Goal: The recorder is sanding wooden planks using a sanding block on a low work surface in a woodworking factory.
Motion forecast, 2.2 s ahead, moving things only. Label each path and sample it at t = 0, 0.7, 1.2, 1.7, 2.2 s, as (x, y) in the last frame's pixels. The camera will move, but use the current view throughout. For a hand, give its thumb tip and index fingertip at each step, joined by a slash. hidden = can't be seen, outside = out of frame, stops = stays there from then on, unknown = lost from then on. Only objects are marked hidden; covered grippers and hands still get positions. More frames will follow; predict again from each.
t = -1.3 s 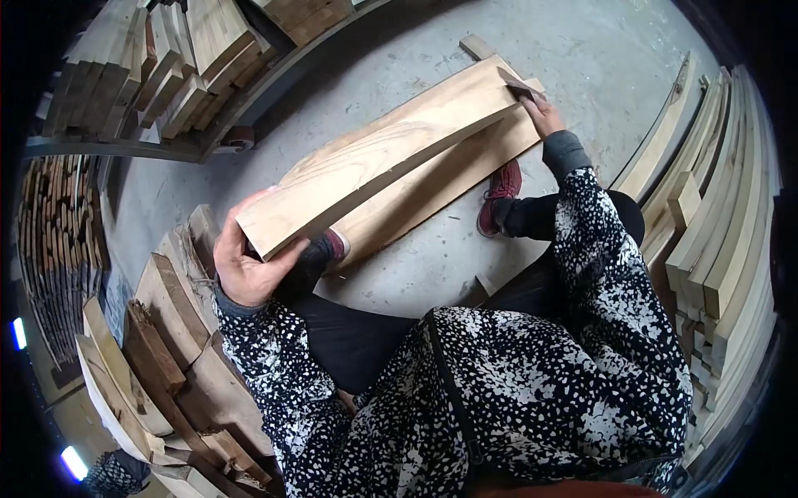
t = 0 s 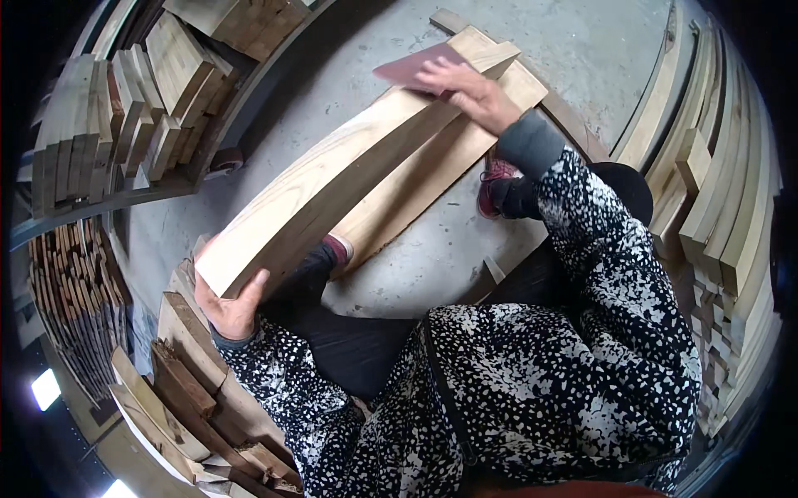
long pale wooden plank: (349, 162) (353, 151) (342, 158) (335, 176) (316, 186)
reddish-brown sandpaper pad: (421, 70) (420, 60) (471, 40) (503, 45) (314, 176)
left hand: (262, 275)/(219, 241) (254, 268)/(212, 236) (267, 269)/(221, 231) (282, 266)/(237, 227) (275, 258)/(239, 221)
right hand: (447, 96)/(422, 77) (443, 88)/(420, 68) (474, 53)/(469, 41) (507, 56)/(506, 47) (367, 187)/(320, 176)

